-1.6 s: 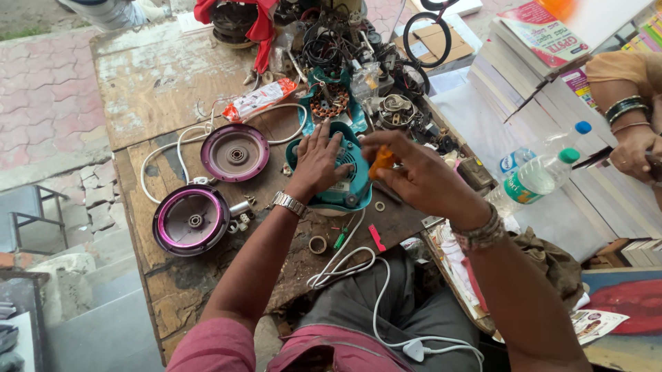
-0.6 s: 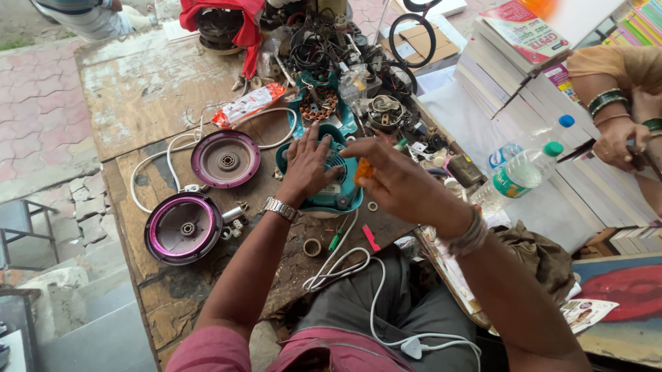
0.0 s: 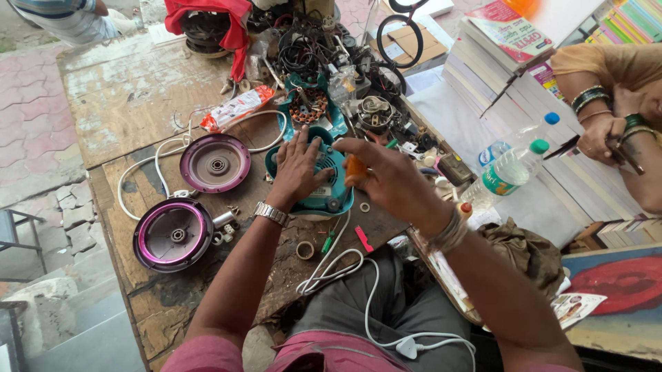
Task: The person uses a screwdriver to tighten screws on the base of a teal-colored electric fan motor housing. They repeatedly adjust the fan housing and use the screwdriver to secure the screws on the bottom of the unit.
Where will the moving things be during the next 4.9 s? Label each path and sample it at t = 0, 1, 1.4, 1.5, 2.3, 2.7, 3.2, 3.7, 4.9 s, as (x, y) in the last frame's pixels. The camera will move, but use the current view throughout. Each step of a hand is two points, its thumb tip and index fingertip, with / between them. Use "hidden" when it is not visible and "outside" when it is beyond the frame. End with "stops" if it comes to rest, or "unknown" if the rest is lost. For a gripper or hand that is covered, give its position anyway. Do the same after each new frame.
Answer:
orange-handled screwdriver: (354, 169) (354, 168) (352, 172) (352, 172) (355, 179) (355, 176) (351, 174) (376, 174) (276, 169)
left hand: (336, 171)/(321, 131) (336, 172)/(321, 133) (335, 171)/(320, 131) (334, 171)/(320, 131) (337, 169)/(321, 131) (336, 170)/(322, 130) (336, 168)/(322, 128) (304, 212)/(286, 173) (304, 213)/(286, 180)
right hand: (341, 181)/(336, 145) (345, 176)/(336, 144) (350, 179)/(336, 153) (350, 179)/(330, 153) (352, 186)/(339, 162) (355, 185)/(339, 160) (345, 182)/(338, 148) (374, 180)/(386, 136) (272, 177)/(256, 139)

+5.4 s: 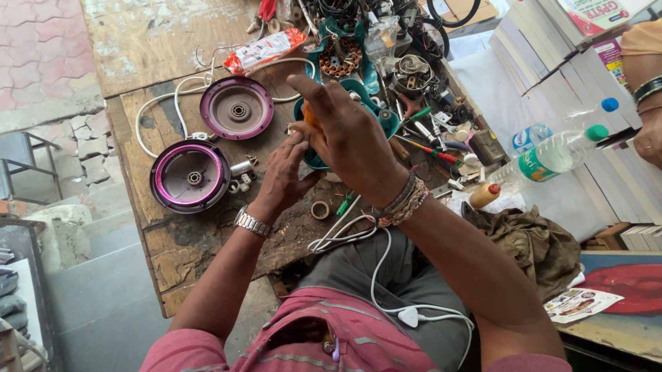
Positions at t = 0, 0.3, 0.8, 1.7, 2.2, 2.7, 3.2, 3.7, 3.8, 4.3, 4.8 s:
orange-handled screwdriver: (309, 118) (306, 117) (313, 120) (324, 112) (329, 98) (319, 99) (334, 105) (356, 115) (357, 119) (355, 104) (369, 126)
left hand: (324, 173)/(310, 137) (324, 174)/(311, 137) (325, 174)/(313, 140) (325, 174)/(313, 143) (321, 174)/(312, 140) (314, 174)/(309, 139) (327, 174)/(314, 148) (359, 178)/(355, 139) (357, 180)/(358, 137) (344, 182)/(358, 147) (346, 183)/(362, 142)
right hand: (294, 126)/(297, 78) (293, 124)/(292, 78) (301, 124)/(296, 82) (310, 124)/(308, 77) (312, 115)/(314, 64) (304, 111)/(305, 69) (313, 116)/(313, 78) (359, 77)/(344, 98) (352, 86)/(340, 107) (338, 106)/(336, 76) (363, 136)/(355, 94)

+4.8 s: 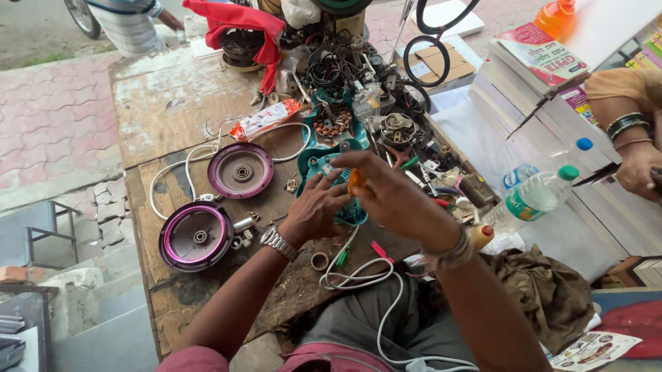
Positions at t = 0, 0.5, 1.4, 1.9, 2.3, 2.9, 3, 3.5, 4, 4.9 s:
right hand: (350, 192)/(339, 157) (354, 171)/(348, 172) (353, 143)/(333, 155) (351, 153)/(347, 169) (355, 172)/(350, 185) (374, 157)/(369, 175) (355, 144)/(346, 159) (352, 154)/(342, 162) (349, 152)/(340, 158) (348, 173)/(348, 186)

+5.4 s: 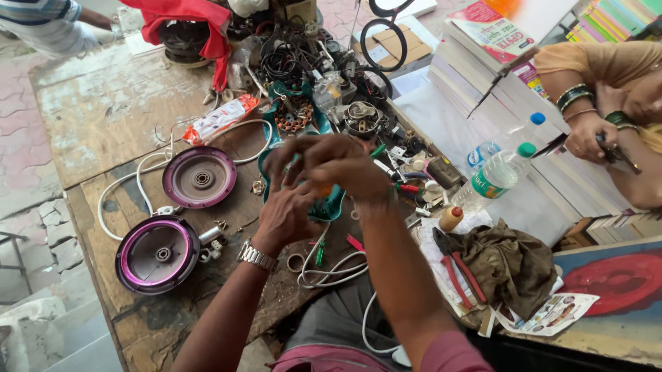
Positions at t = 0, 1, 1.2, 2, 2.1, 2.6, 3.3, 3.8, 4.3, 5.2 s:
orange-handled screwdriver: (322, 190) (311, 193) (313, 190) (321, 178) (319, 181) (317, 166) (333, 170) (326, 171) (328, 170) (325, 178)
right hand: (310, 168)/(315, 183) (295, 161)/(292, 180) (304, 157)/(292, 166) (326, 147)/(317, 160) (323, 152)/(321, 172) (310, 172)/(298, 148) (316, 181)/(316, 146) (316, 180)/(309, 152) (319, 185)/(314, 150) (314, 187)/(308, 161)

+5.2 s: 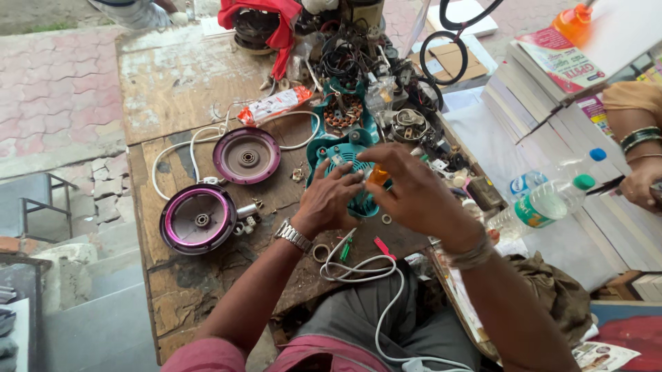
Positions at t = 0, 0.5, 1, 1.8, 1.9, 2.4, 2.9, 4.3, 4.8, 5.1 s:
orange-handled screwdriver: (376, 177) (381, 173) (374, 174) (380, 179) (382, 177) (402, 216) (397, 206) (381, 191) (376, 186) (376, 183)
left hand: (357, 225)/(366, 182) (358, 225)/(365, 182) (356, 224)/(366, 181) (356, 230)/(365, 187) (356, 230)/(365, 189) (348, 246)/(361, 202) (350, 241)/(361, 202) (354, 230)/(365, 191) stops
right hand: (363, 184)/(364, 158) (368, 186)/(373, 151) (365, 179)/(365, 144) (368, 188)/(368, 151) (374, 189)/(369, 152) (402, 225)/(408, 191) (387, 214)/(397, 177) (363, 199)/(368, 162) (361, 196)/(361, 164) (363, 193)/(369, 161)

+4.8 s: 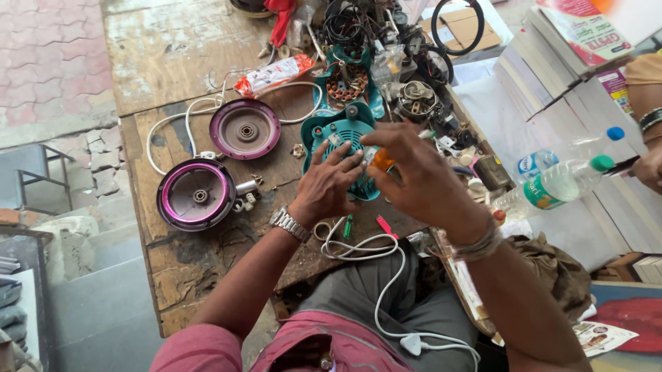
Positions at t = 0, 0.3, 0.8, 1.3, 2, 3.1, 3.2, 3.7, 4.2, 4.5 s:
orange-handled screwdriver: (381, 161) (381, 158) (376, 162) (375, 158) (378, 160) (378, 153) (380, 150) (374, 166) (382, 149) (458, 211)
left hand: (356, 206)/(364, 164) (354, 206)/(365, 164) (354, 206)/(364, 165) (358, 207)/(366, 162) (362, 199)/(364, 157) (355, 203)/(363, 160) (355, 202)/(362, 157) (355, 205)/(365, 160) (363, 198)/(367, 148) (362, 197)/(366, 144)
right hand: (365, 172)/(366, 138) (367, 169)/(375, 134) (362, 175)/(359, 141) (369, 169)/(368, 128) (369, 168)/(368, 135) (376, 160)/(363, 130) (377, 154)/(359, 125) (387, 173)/(360, 146) (377, 159)/(374, 124) (469, 217)/(515, 209)

